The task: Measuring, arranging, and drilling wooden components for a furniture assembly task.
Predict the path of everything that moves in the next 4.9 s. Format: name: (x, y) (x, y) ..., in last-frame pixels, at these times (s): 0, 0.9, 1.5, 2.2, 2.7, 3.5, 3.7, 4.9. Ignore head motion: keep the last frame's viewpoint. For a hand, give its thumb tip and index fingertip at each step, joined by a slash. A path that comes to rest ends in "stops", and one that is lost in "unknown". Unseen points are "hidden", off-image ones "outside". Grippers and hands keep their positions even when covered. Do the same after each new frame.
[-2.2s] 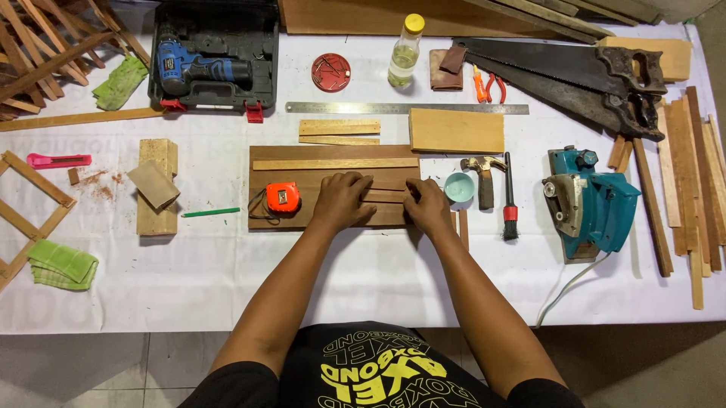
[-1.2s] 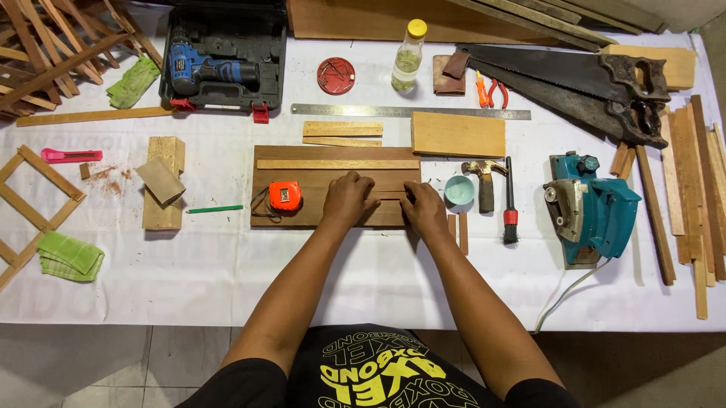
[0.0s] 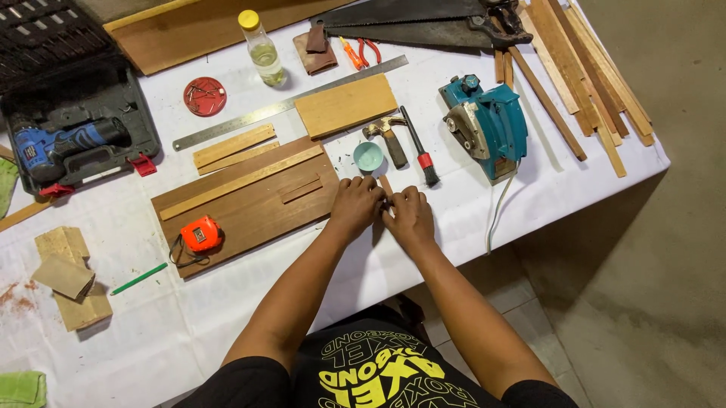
short brown wooden strip: (379, 206) (261, 196) (86, 255) (65, 232) (74, 229) (47, 242) (62, 235) (76, 232)
folded piece of sandpaper: (62, 275) (62, 275) (62, 275) (62, 275) (62, 275) (37, 257) (40, 250) (65, 234)
left hand: (380, 202)/(378, 197) (241, 208)/(237, 197) (53, 273)/(50, 263) (27, 242)/(31, 235) (45, 246)/(45, 232) (10, 251)/(11, 249) (33, 252)/(22, 238) (55, 249)/(52, 238)
right hand: (386, 213)/(394, 205) (270, 198)/(267, 188) (92, 255)/(90, 245) (69, 227)/(74, 220) (73, 223)/(84, 210) (29, 281)/(23, 249) (30, 272)/(18, 244) (50, 258)/(41, 235)

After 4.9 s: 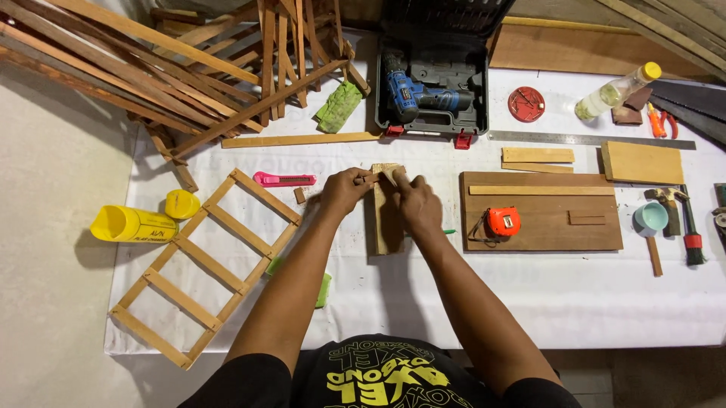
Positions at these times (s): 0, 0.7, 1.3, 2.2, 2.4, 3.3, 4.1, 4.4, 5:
folded piece of sandpaper: (395, 177) (375, 183) (405, 173) (387, 207) (387, 207) (386, 180) (382, 177) (397, 172) (383, 201)
right hand: (396, 195)/(395, 172) (379, 201)/(378, 176) (405, 191)/(404, 168) (411, 174)/(411, 176) (408, 178)/(425, 169) (387, 199)/(396, 171) (384, 196)/(387, 173) (399, 186)/(401, 168) (383, 224)/(384, 204)

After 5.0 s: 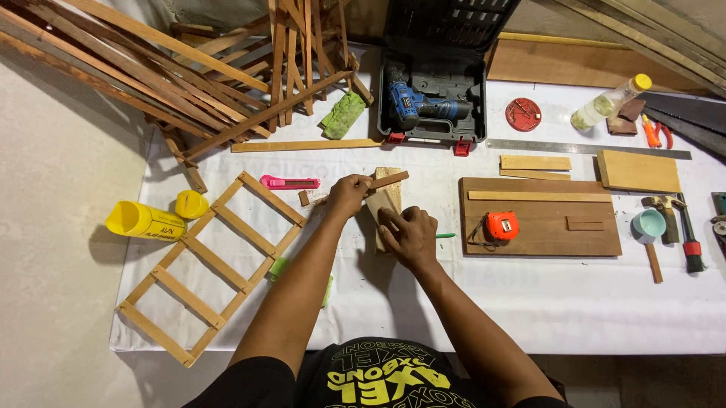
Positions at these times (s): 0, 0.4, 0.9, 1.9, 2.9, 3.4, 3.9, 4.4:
short brown wooden strip: (389, 179) (391, 173) (429, 178) (578, 237) (577, 245) (603, 244) (589, 241) (589, 241)
short brown wooden strip: (655, 263) (655, 263) (655, 263) (655, 263) (655, 263) (655, 263) (657, 280) (680, 270)
folded piece of sandpaper: (382, 206) (390, 224) stops
left hand: (369, 182)/(370, 181) (372, 178)/(372, 173) (414, 182)/(410, 173) (577, 235)/(563, 232) (576, 241)/(564, 233) (618, 241)/(608, 231) (664, 276)/(663, 272) (690, 272)/(695, 262)
right hand: (383, 228)/(383, 210) (411, 182)/(421, 164) (455, 180)/(452, 171) (611, 235)/(607, 235) (610, 243)/(608, 235) (633, 246)/(631, 238) (667, 287)/(675, 280) (695, 278)/(699, 271)

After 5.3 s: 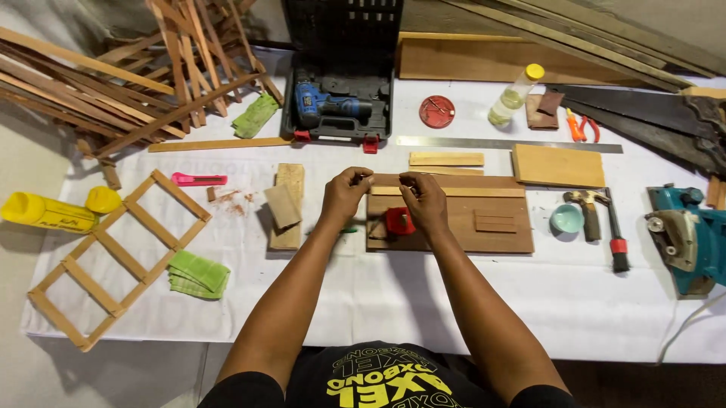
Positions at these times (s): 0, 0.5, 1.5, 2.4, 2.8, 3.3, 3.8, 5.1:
short brown wooden strip: (386, 180) (303, 171) (312, 168) (316, 176) (311, 179) (320, 174) stops
folded piece of sandpaper: (282, 206) (282, 206) (291, 182) (288, 175) (302, 169) (290, 175) (285, 175) (284, 176)
left hand: (374, 179)/(372, 175) (277, 169)/(277, 167) (283, 162)/(276, 168) (289, 177)/(289, 176) (293, 178)/(294, 178) (291, 178)/(293, 177) (293, 179)/(295, 179) (293, 182)/(297, 191)
right hand: (401, 187)/(404, 175) (311, 169)/(314, 167) (292, 181)/(305, 172) (287, 196)/(290, 169) (301, 181)/(305, 159) (302, 193)/(292, 168) (295, 192)/(288, 169) (290, 195)/(285, 173)

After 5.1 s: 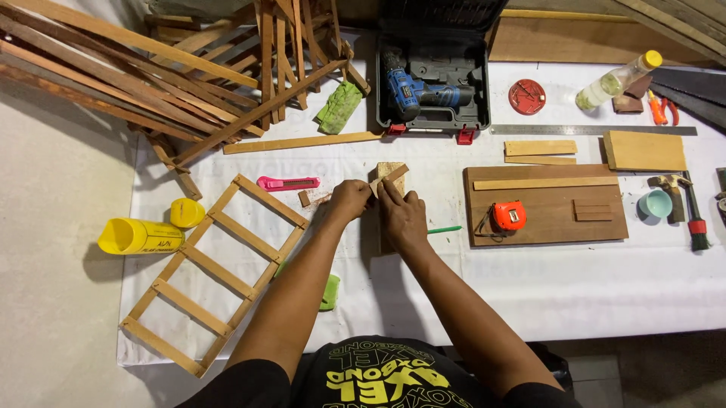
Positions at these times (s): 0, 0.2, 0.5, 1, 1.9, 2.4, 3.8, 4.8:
short brown wooden strip: (392, 176) (385, 184) (384, 185) (381, 184) (395, 179) (395, 181) (400, 179) (500, 183)
folded piece of sandpaper: (378, 187) (398, 171) (393, 174) (393, 171) (381, 191) (390, 186) (421, 214) (423, 217)
left hand: (371, 188)/(372, 197) (376, 187)/(376, 195) (377, 187)/(376, 195) (375, 186)/(375, 194) (378, 199)/(374, 187) (383, 199)/(375, 190) (423, 201)/(424, 188) (499, 183)/(496, 177)
right hand: (387, 207)/(381, 184) (414, 192)/(404, 165) (406, 199)/(394, 171) (409, 192)/(399, 166) (394, 213)/(389, 187) (409, 210)/(395, 179) (430, 210)/(433, 202) (507, 171)/(505, 166)

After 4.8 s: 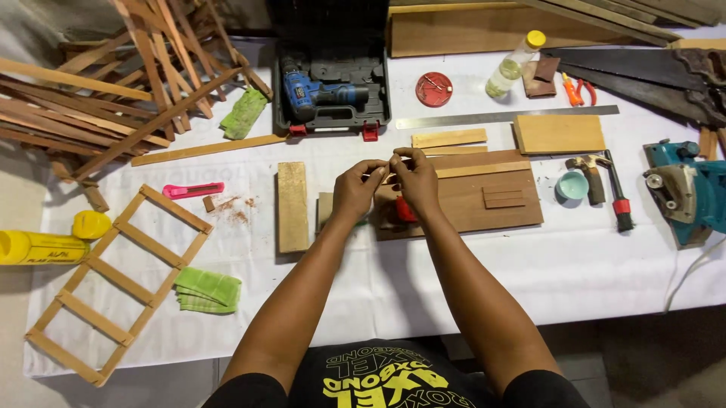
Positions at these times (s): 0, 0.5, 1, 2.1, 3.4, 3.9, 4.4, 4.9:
short brown wooden strip: (389, 170) (514, 211) (520, 221) (510, 211) stops
left hand: (384, 170)/(384, 165) (509, 209)/(507, 204) (511, 221)/(502, 194) (503, 217)/(487, 191) (382, 152)/(375, 130) (321, 102)/(313, 82) (317, 85)/(300, 67) (335, 88)/(317, 66)
right hand: (393, 158)/(395, 153) (520, 201)/(519, 203) (529, 216)/(531, 201) (524, 208)/(525, 190) (389, 147)/(387, 126) (331, 106)/(323, 80) (324, 99)/(313, 65) (347, 96)/(339, 68)

